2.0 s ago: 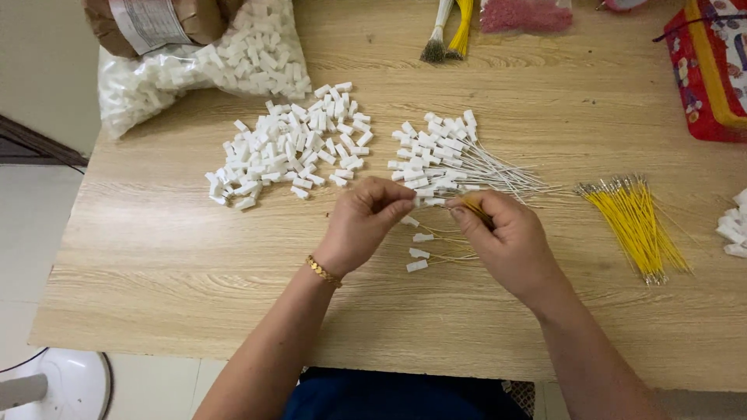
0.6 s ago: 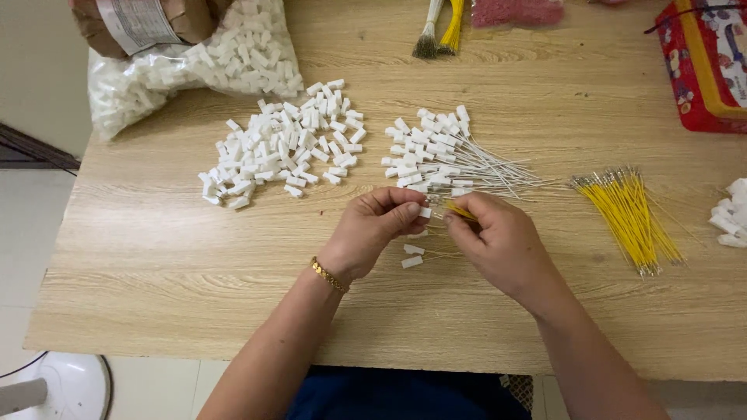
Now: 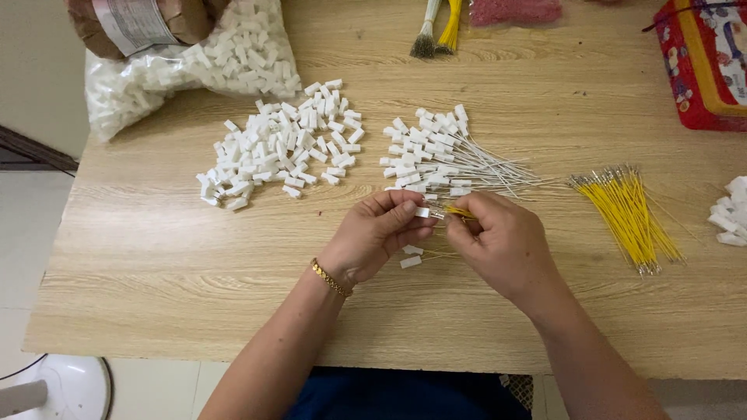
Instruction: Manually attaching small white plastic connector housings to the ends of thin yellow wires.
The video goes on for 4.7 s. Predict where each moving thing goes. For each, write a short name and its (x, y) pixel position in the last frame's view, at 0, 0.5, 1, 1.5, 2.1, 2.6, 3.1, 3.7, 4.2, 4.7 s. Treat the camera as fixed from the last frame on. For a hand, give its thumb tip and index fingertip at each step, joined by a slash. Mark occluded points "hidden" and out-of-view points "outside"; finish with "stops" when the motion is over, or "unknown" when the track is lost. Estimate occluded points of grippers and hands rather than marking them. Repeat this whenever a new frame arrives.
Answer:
white connector with wire: (421, 212) (429, 220) (426, 229) (416, 215) (416, 215) hidden hidden hidden hidden hidden
white connector with wire: hidden hidden hidden hidden (406, 187) (419, 209) (419, 212) (421, 214) (419, 212) (422, 218)
left hand: (411, 203)/(417, 200) (422, 214)/(425, 210) (415, 226)/(419, 220) (396, 197)/(388, 183) (399, 189)/(404, 184) (408, 192)/(422, 203) (407, 188)/(418, 208) (409, 190)/(419, 216) (409, 189)/(423, 212) (413, 196)/(425, 220)
right hand: (446, 218)/(453, 219) (444, 227)/(446, 231) (446, 225)/(445, 235) (459, 211)/(450, 199) (452, 210)/(449, 203) (448, 216)/(446, 210) (452, 218)/(449, 215) (449, 218)/(445, 217) (443, 218)/(442, 219) (437, 218)/(435, 225)

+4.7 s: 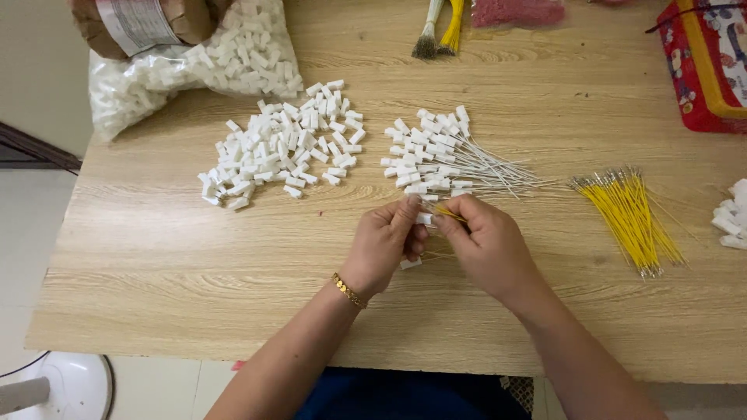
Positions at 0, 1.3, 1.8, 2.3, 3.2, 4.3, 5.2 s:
small bunch of yellow wires: (446, 212) (497, 198) (472, 207) (469, 206) (456, 206) (481, 199) (475, 208)
white connector with wire: hidden (436, 188) (426, 205) (427, 207) (419, 218) hidden hidden
white connector with wire: hidden hidden hidden hidden hidden (409, 193) (426, 207)
left hand: (415, 196)/(426, 220) (433, 198)/(435, 182) (426, 212)/(426, 193) (427, 213)/(426, 195) (424, 229)/(422, 216) (417, 203)/(421, 187) (419, 197)/(429, 200)
right hand: (438, 218)/(436, 225) (478, 201)/(479, 195) (459, 218)/(459, 213) (457, 220)/(450, 214) (459, 216)/(455, 220) (460, 205)/(460, 197) (458, 218)/(456, 215)

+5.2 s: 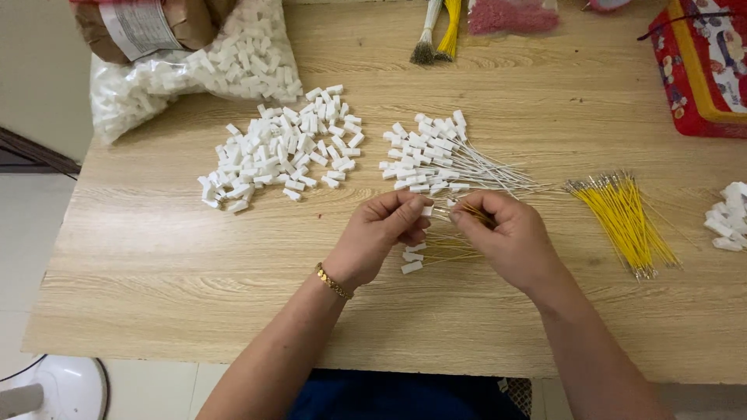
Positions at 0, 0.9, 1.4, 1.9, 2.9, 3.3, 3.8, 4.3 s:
small bunch of yellow wires: (473, 211) (464, 218) (461, 216) (459, 215) (504, 182) (484, 193) (510, 203) (470, 211)
white connector with wire: hidden hidden hidden hidden (457, 202) (457, 202) (451, 196) (430, 213)
left hand: (418, 201)/(428, 204) (427, 211)/(432, 207) (422, 214)/(427, 209) (426, 214)/(430, 210) (422, 224)/(420, 220) (429, 213)/(430, 207) (449, 202)/(453, 190) (418, 199)/(432, 206)
right hand: (456, 221)/(454, 219) (445, 226)/(449, 230) (450, 229)/(446, 229) (446, 223)/(444, 227) (503, 182)/(500, 173) (479, 202)/(482, 192) (487, 211)/(486, 201) (458, 219)/(455, 212)

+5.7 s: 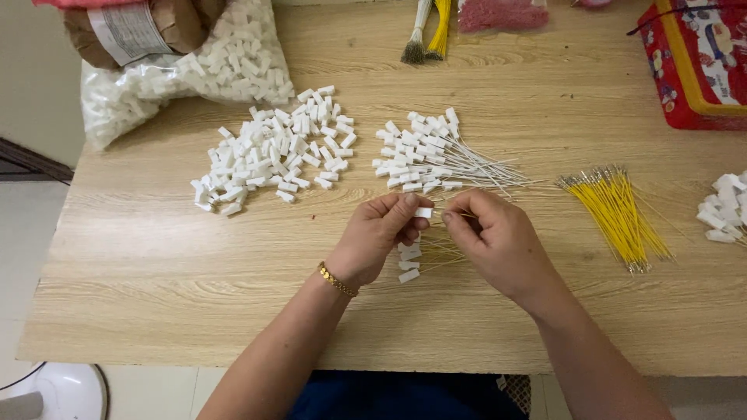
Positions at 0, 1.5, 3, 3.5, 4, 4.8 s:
thicker bunch of yellow wires: hidden hidden hidden hidden (608, 191) (681, 159)
white connector with wire: (423, 212) (431, 265) stops
left hand: (411, 194)/(427, 204) (417, 224)/(411, 214) (414, 207)/(423, 216) (426, 222)/(427, 227) (411, 211)/(409, 196) (414, 212)/(409, 201)
right hand: (449, 221)/(445, 221) (451, 222)/(447, 217) (438, 229)/(446, 231) (447, 232)/(442, 233) (591, 203)/(612, 193) (683, 168)/(683, 168)

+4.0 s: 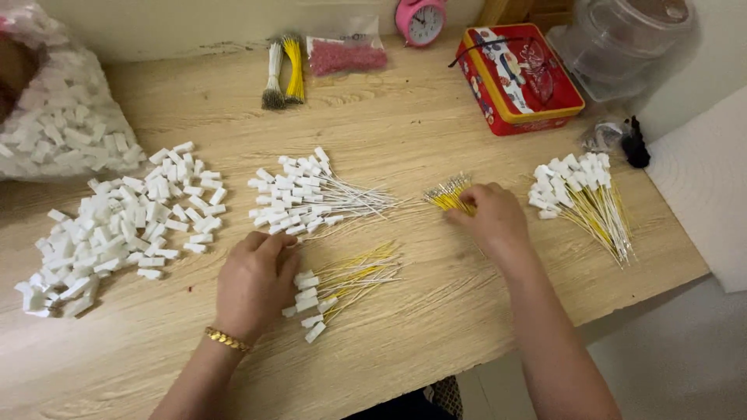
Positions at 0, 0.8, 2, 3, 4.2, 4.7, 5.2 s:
thicker bunch of yellow wires: (458, 203) (494, 170) (316, 231) (337, 234) (355, 220) (371, 210) (339, 229)
white connector with wire: hidden hidden (299, 241) (302, 244) (304, 265) (294, 270) (294, 270)
left hand: (295, 258)/(291, 244) (299, 259)/(291, 248) (297, 250)/(299, 238) (290, 241)/(295, 236) (307, 269)/(309, 263) (290, 242)/(287, 230) (286, 250)/(285, 240)
right hand: (448, 216)/(461, 204) (497, 177)/(498, 177) (324, 240)/(323, 241) (325, 249)/(326, 249) (351, 233)/(350, 240) (359, 219)/(364, 217) (326, 239)/(324, 234)

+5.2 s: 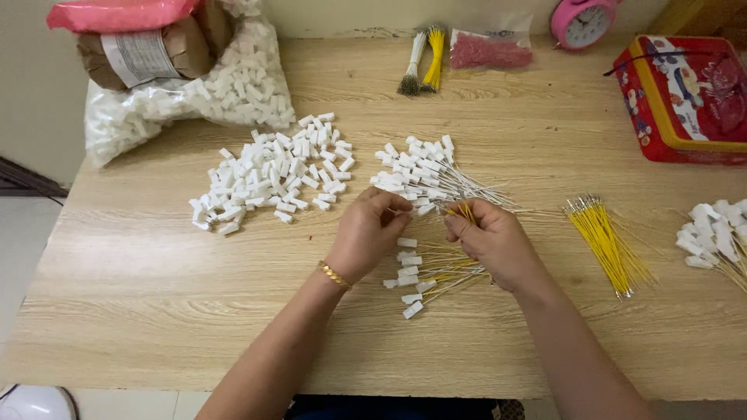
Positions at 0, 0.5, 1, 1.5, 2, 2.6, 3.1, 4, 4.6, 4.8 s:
thicker bunch of yellow wires: (463, 211) (455, 220) (458, 220) (460, 218) (459, 220) (453, 224) (501, 194) (486, 212) (457, 218) (456, 223)
white connector with wire: (423, 209) (423, 221) (425, 223) (420, 222) (421, 227) (423, 229) (413, 238) hidden hidden hidden
white connector with wire: hidden hidden hidden hidden hidden hidden hidden (437, 211) (425, 221) (429, 223)
left hand: (405, 221)/(406, 212) (424, 221)/(422, 215) (424, 224)/(422, 213) (418, 229)/(414, 208) (421, 236)/(417, 215) (425, 235)/(420, 216) (412, 248)/(423, 237) (441, 222)/(447, 209) (425, 222)/(427, 218) (427, 225)/(430, 222)
right hand: (450, 218)/(447, 213) (438, 230)/(434, 225) (443, 235)/(441, 231) (450, 230)/(448, 225) (446, 233)/(447, 234) (445, 237)/(443, 235) (493, 198)/(480, 200) (470, 219)/(467, 222) (448, 226)/(444, 228) (443, 232)/(443, 238)

